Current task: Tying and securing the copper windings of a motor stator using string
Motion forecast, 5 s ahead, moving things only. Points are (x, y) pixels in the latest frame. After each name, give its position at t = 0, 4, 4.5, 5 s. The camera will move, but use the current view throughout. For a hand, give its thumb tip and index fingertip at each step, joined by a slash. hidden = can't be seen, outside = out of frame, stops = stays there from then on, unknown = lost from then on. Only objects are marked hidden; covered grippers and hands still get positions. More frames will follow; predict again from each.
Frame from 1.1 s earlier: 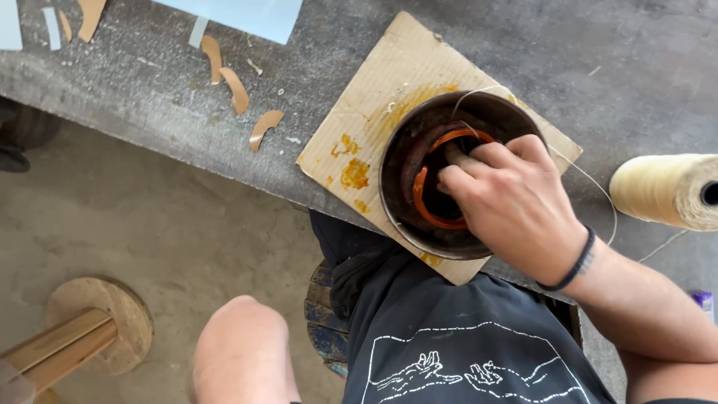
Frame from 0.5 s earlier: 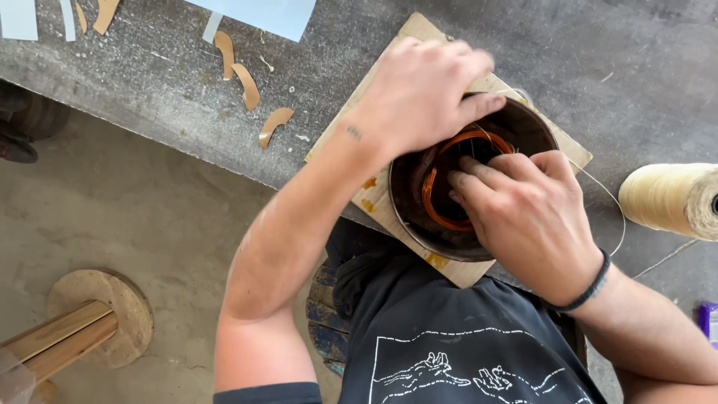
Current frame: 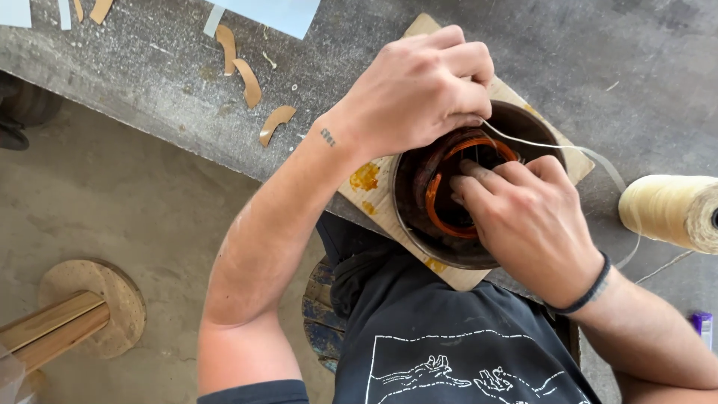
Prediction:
white lacing string: (544, 145) (601, 248) (611, 218) (587, 219)
left hand: (491, 108)/(467, 114) (511, 187)/(490, 188) (494, 165)/(486, 181) (498, 292)/(492, 282)

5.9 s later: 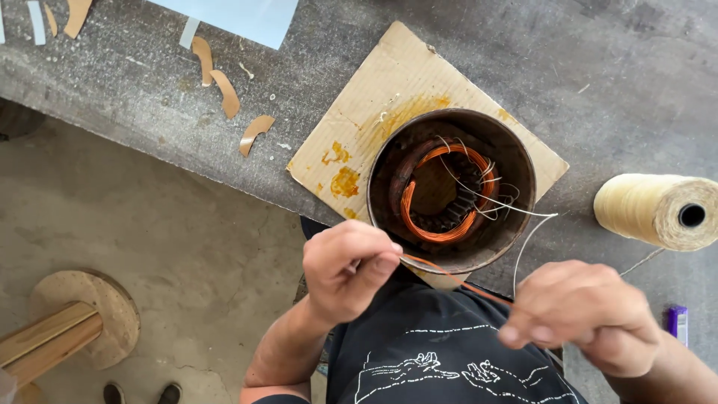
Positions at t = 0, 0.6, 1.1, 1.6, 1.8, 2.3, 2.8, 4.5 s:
white lacing string: (538, 214) (511, 210) (496, 209) (490, 214) (505, 216) (511, 223) (503, 214) (510, 227)
copper wire needle: (454, 278) (452, 259) (471, 142) (457, 161) (467, 178) (473, 135) (459, 135) hidden
left hand: (391, 255)/(393, 253) (417, 253)/(422, 256) (397, 188)/(395, 165) (420, 170)/(401, 146) (443, 173)/(415, 175) (417, 174)/(393, 135) (392, 179)/(393, 140) (439, 206)/(439, 215)
right hand: (585, 333)/(536, 341) (494, 307)/(506, 292) (505, 178)/(494, 179) (495, 173)/(482, 176) (521, 203)/(511, 199) (498, 159)/(511, 174) (479, 147)/(485, 153) (484, 159)/(480, 141)

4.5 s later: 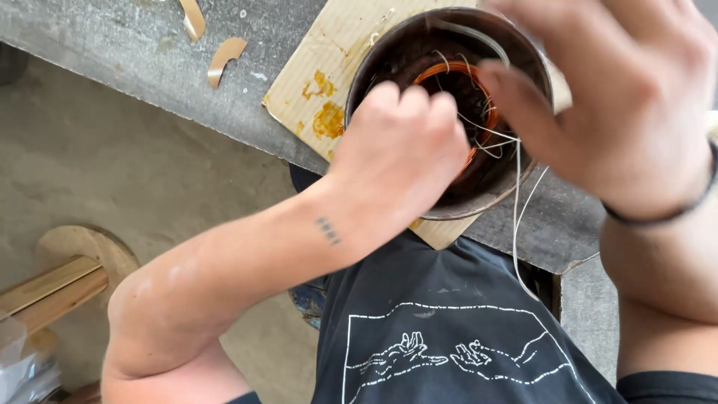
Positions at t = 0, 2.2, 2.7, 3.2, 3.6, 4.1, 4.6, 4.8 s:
white lacing string: (517, 157) (509, 145) (579, 171) (585, 137) (591, 103) (600, 83) (581, 90) (582, 100)
copper wire needle: hidden hidden hidden hidden (426, 264) (446, 290) (443, 281) (443, 253)
left hand: (433, 141)/(432, 153) (320, 15)/(331, 22) (414, 57)/(415, 56) (438, 86)/(450, 84) (419, 264)/(421, 250) (438, 295)/(427, 288) (418, 275)/(429, 257) (402, 230)/(412, 194)

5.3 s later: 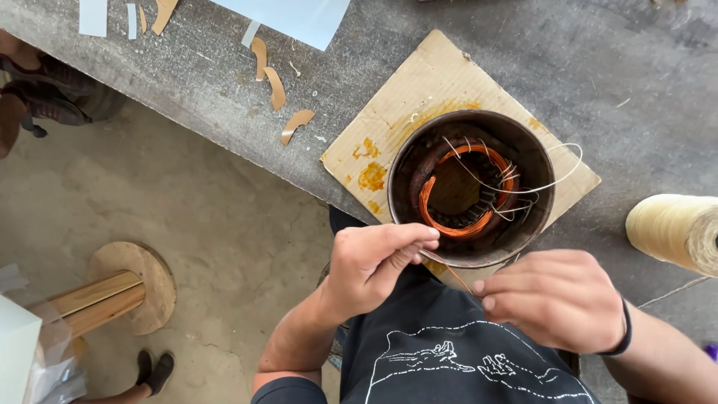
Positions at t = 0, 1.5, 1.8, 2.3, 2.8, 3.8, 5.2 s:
white lacing string: (563, 177) (544, 187) (552, 183) (554, 186) (537, 116) (516, 94) (520, 216)
copper wire needle: (458, 277) (434, 282) (435, 271) (461, 257) (476, 154) (497, 129) hidden
left hand: (418, 245)/(434, 237) (394, 268)/(406, 257) (405, 287)/(410, 279) (410, 283)/(425, 270) (377, 206)/(381, 197) (369, 195)/(372, 182) (458, 138)/(454, 135)
right hand: (501, 319)/(492, 306) (489, 306)/(486, 293) (518, 284)/(516, 274) (526, 285)/(519, 269) (511, 165)/(513, 166) (513, 138)/(520, 148) (474, 114)/(515, 147)

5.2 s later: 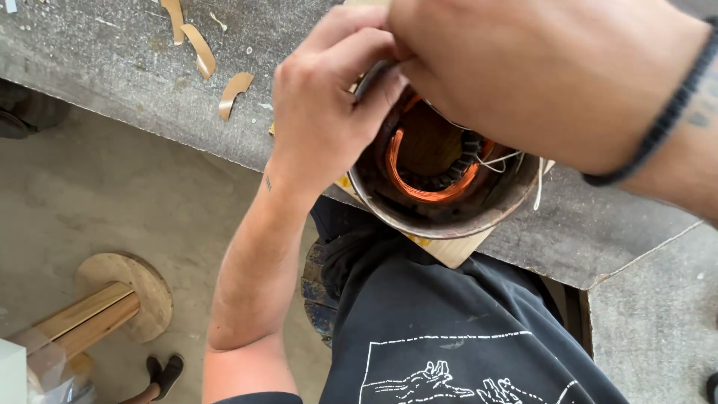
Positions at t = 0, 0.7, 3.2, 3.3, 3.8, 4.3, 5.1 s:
white lacing string: (505, 158) (555, 88) (555, 196) (562, 192) (571, 185) (539, 167) (483, 136)
copper wire needle: hidden (419, 61) hidden hidden hidden hidden (430, 155)
left hand: (409, 61)/(405, 59) (406, 72)/(408, 72) (395, 87)/(410, 47) (406, 116)/(426, 95) (402, 104)/(407, 108) (421, 121)/(439, 126) (384, 161)/(376, 166)
right hand: (430, 28)/(490, 64) (488, 151)/(489, 174) unknown

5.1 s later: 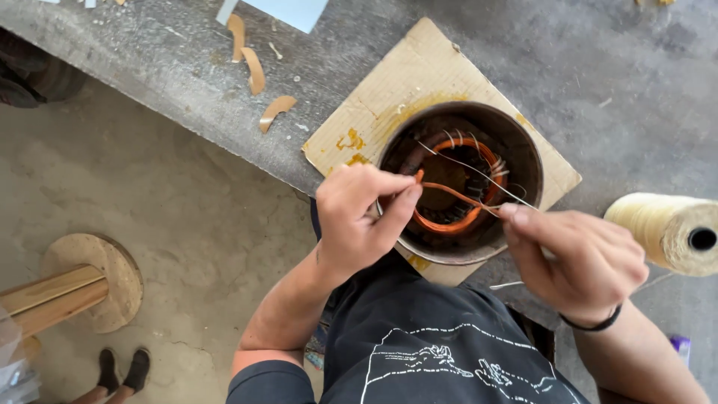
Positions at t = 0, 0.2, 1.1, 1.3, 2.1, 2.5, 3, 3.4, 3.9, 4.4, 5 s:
white lacing string: (494, 183) (466, 168) (496, 197) (527, 202) (516, 208) (462, 119) (516, 202) (518, 195) (506, 143) (557, 195) (515, 168)
copper wire needle: (451, 191) (470, 152) hidden hidden (434, 126) (423, 120) (433, 111) (437, 113) (457, 104) (587, 123) (455, 133)
left hand: (415, 190)/(407, 193) (398, 169)/(391, 165) (359, 169)/(365, 165) (372, 151)/(375, 138) (434, 131)/(424, 126) (433, 128)/(428, 119) (424, 124)/(416, 120) (420, 142)/(416, 133) (452, 131)/(443, 126) (422, 153)/(423, 155) (448, 135)/(432, 142)
right hand: (509, 222)/(520, 222) (501, 174)/(507, 179) (451, 127)/(465, 131) (409, 102)/(417, 107) (445, 116)/(460, 119) (450, 114)/(443, 114) (441, 83)/(441, 82) (446, 95)/(438, 95) (493, 103)/(468, 128) (601, 120)/(601, 126) (487, 125)/(488, 141)

